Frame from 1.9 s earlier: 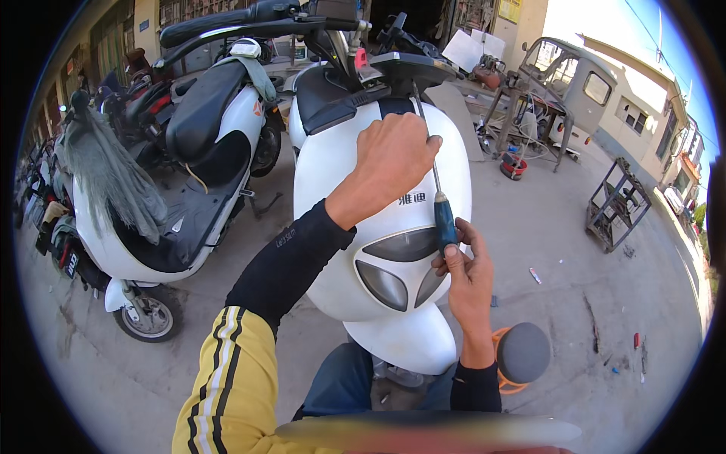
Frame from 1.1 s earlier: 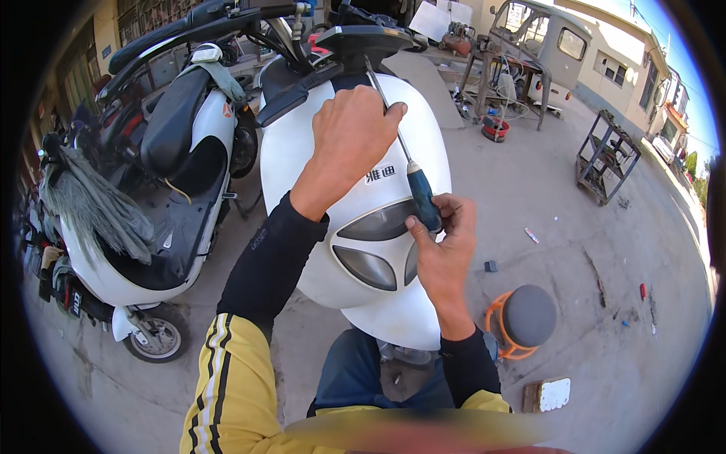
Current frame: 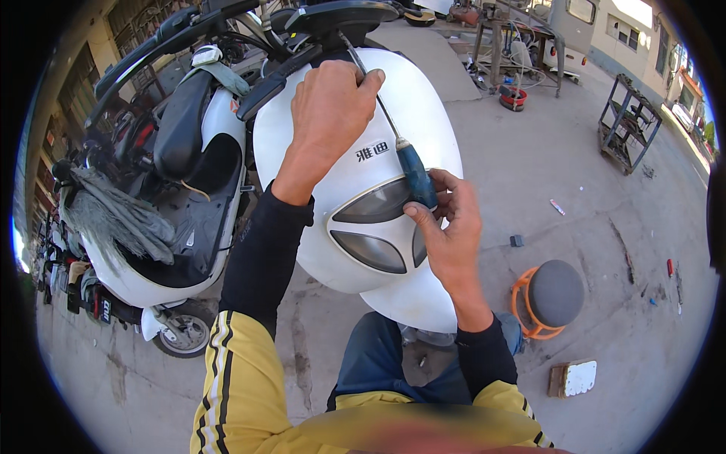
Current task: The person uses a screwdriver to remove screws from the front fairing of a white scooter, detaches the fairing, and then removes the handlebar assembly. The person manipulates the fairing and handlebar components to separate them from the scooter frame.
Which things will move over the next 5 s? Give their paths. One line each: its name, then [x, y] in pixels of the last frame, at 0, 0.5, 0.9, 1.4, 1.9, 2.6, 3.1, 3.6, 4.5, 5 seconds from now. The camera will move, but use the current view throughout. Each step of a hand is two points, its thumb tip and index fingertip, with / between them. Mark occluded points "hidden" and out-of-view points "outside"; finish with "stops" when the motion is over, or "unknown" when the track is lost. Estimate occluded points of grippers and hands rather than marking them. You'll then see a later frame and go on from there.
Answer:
blue-handled screwdriver: [398, 137] [394, 136] [396, 135] [393, 137] [387, 141] [381, 142] [373, 145] [378, 147] [381, 197] [381, 201]
left hand: [379, 75]/[364, 107] [373, 72]/[360, 109] [374, 70]/[359, 103] [369, 67]/[354, 98] [365, 67]/[355, 89] [362, 56]/[357, 81] [358, 57]/[354, 82] [354, 53]/[354, 83] [346, 113]/[354, 142] [350, 113]/[355, 143]
right hand: [411, 206]/[430, 178] [409, 206]/[427, 178] [415, 196]/[428, 173] [415, 201]/[430, 178] [403, 212]/[424, 174] [391, 218]/[412, 174] [397, 78]/[389, 72] [339, 34]/[337, 38] [343, 34]/[349, 38] [343, 34]/[353, 38]

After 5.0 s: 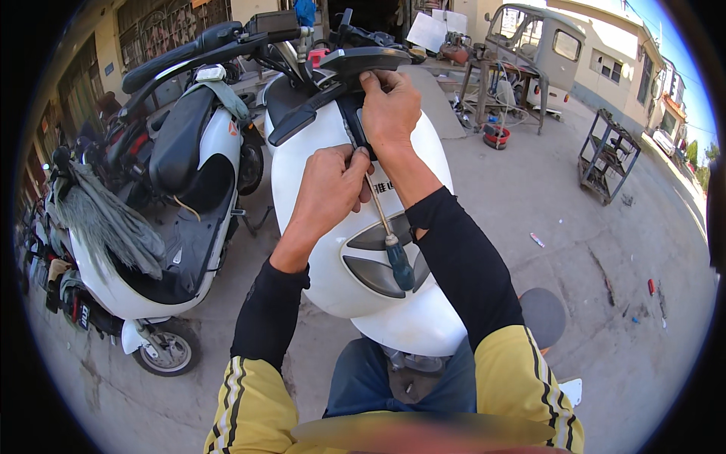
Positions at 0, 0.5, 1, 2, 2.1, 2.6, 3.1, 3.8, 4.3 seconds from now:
blue-handled screwdriver: [388, 230] [387, 234] [386, 235] [385, 237] [384, 238] [383, 239] [368, 242] [420, 300] [453, 254]
small metal screw: hidden hidden hidden hidden hidden hidden [380, 250] [381, 321] hidden
left hand: [366, 149]/[367, 177] [366, 151]/[368, 179] [365, 152]/[367, 179] [365, 154]/[367, 181] [364, 155]/[367, 182] [364, 157]/[366, 183] [327, 184]/[345, 204] [375, 323]/[372, 313] [306, 262]/[309, 262]
right hand: [362, 74]/[369, 78] [362, 76]/[370, 78] [360, 75]/[372, 77] [361, 74]/[370, 79] [361, 74]/[371, 80] [363, 76]/[370, 82] [375, 258]/[381, 244] [397, 318]/[393, 312] [440, 264]/[445, 248]

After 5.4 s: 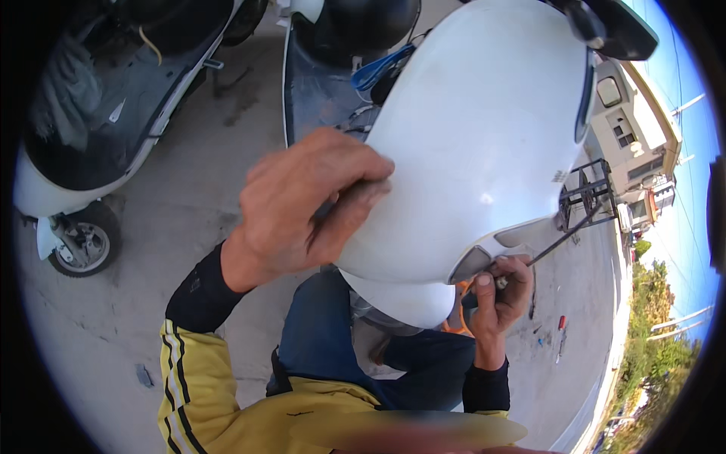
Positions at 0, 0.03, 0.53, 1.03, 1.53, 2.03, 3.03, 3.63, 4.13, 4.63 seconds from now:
blue-handled screwdriver: [524, 267] [521, 264] [557, 249] [574, 175] [574, 159] [572, 161] [572, 159] [562, 151] stops
left hand: [370, 181]/[380, 159] [400, 206]/[426, 184] [576, 229]/[588, 204] [579, 122]/[606, 114] [563, 134]/[584, 105] [545, 122]/[578, 98] [557, 128]/[587, 112] [570, 116]/[571, 115] [572, 114]/[573, 113] [569, 117]/[572, 119]
right hand: [482, 274]/[498, 262] [479, 276]/[495, 263] [499, 286]/[525, 259] [553, 222]/[571, 191] [562, 205]/[568, 176] [571, 208]/[561, 174] [549, 184]/[577, 162] [556, 170]/[564, 152] [542, 203]/[545, 176] [547, 206]/[544, 176]

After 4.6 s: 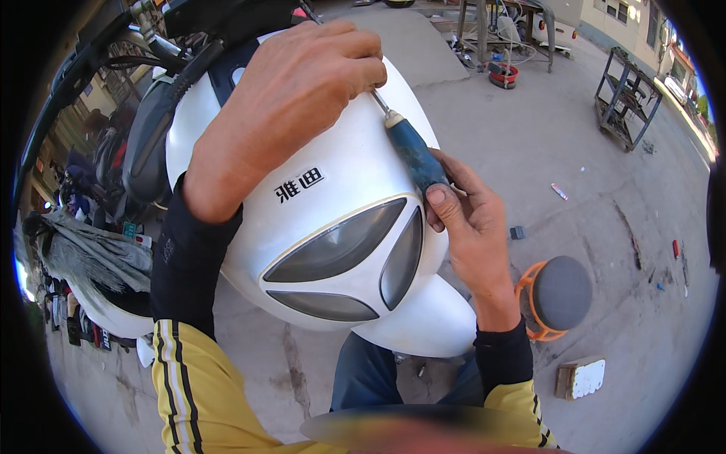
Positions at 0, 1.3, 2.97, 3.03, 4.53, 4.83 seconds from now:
blue-handled screwdriver: [388, 112] [426, 116] [400, 109] [399, 108] [389, 121] [391, 121]
left hand: [353, 82]/[370, 74] [395, 93]/[393, 94] [371, 92]/[390, 83] [372, 91]/[388, 84] [369, 108]/[388, 107] [374, 117]/[396, 109]
right hand: [425, 188]/[427, 149] [445, 184]/[471, 144] [431, 185]/[449, 150] [440, 180]/[443, 151] [418, 191]/[432, 148] [414, 192]/[429, 151]

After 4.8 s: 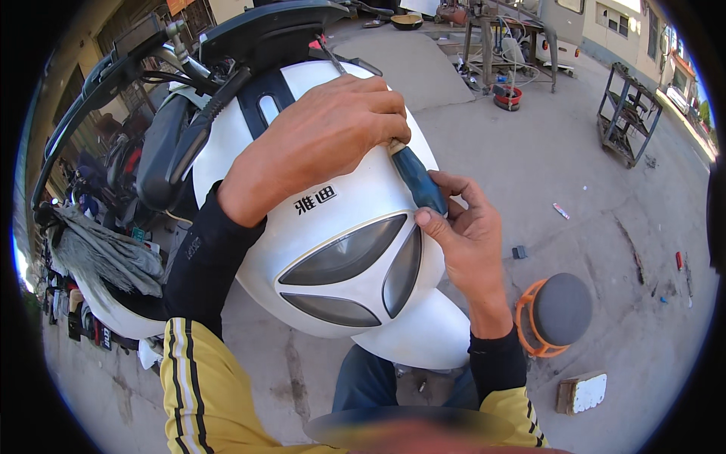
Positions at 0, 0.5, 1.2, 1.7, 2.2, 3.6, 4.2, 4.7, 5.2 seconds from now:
blue-handled screwdriver: [395, 145] [392, 152] [401, 164] [397, 163] [402, 161] [384, 140] [396, 130] [395, 133] [391, 137]
left hand: [380, 142]/[399, 135] [384, 159]/[408, 146] [378, 168]/[416, 154] [380, 166]/[409, 153] [388, 163]/[412, 153] [394, 108]/[409, 84] [311, 6]/[277, 14] [302, 10]/[268, 30] [325, 32]/[321, 9]
right hand: [414, 209]/[429, 172] [410, 213]/[421, 179] [403, 217]/[422, 171] [402, 212]/[424, 175] [409, 214]/[426, 175] [408, 217]/[422, 176] [414, 181]/[424, 162] [412, 169]/[417, 155] [394, 166]/[411, 145]

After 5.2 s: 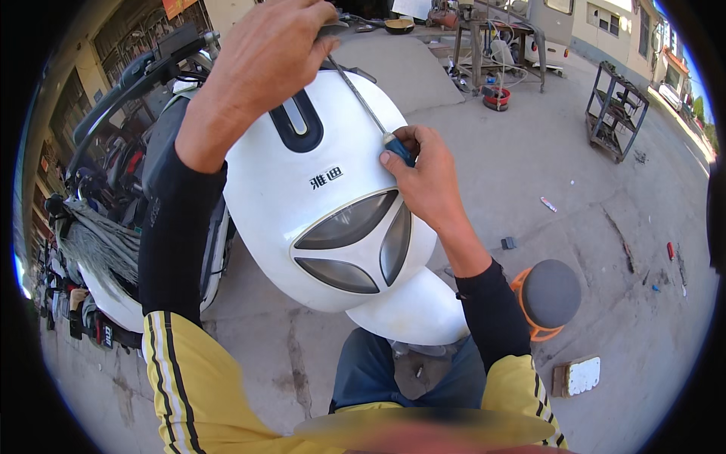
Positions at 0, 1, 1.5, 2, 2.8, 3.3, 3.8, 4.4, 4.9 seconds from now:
blue-handled screwdriver: [383, 132] [389, 146] [389, 157] [395, 168] [323, 297] [263, 316] [312, 368] [344, 239] [283, 279]
small metal screw: hidden hidden hidden hidden hidden [297, 229] [315, 323] hidden hidden
left hand: [332, 47]/[328, 27] [376, 136]/[381, 131] [381, 147]/[382, 142] [383, 166]/[388, 161] [311, 300]/[313, 296] [271, 305]/[256, 289] [310, 330]/[304, 321] [330, 267]/[330, 262] [275, 293]/[279, 289]
right hand: [386, 155]/[400, 138] [335, 46]/[334, 57] [329, 48]/[336, 54] [327, 49]/[335, 51] [335, 48]/[342, 49] [302, 232]/[294, 217] [331, 321]/[314, 317] [351, 311]/[340, 310] [329, 316]/[314, 316]

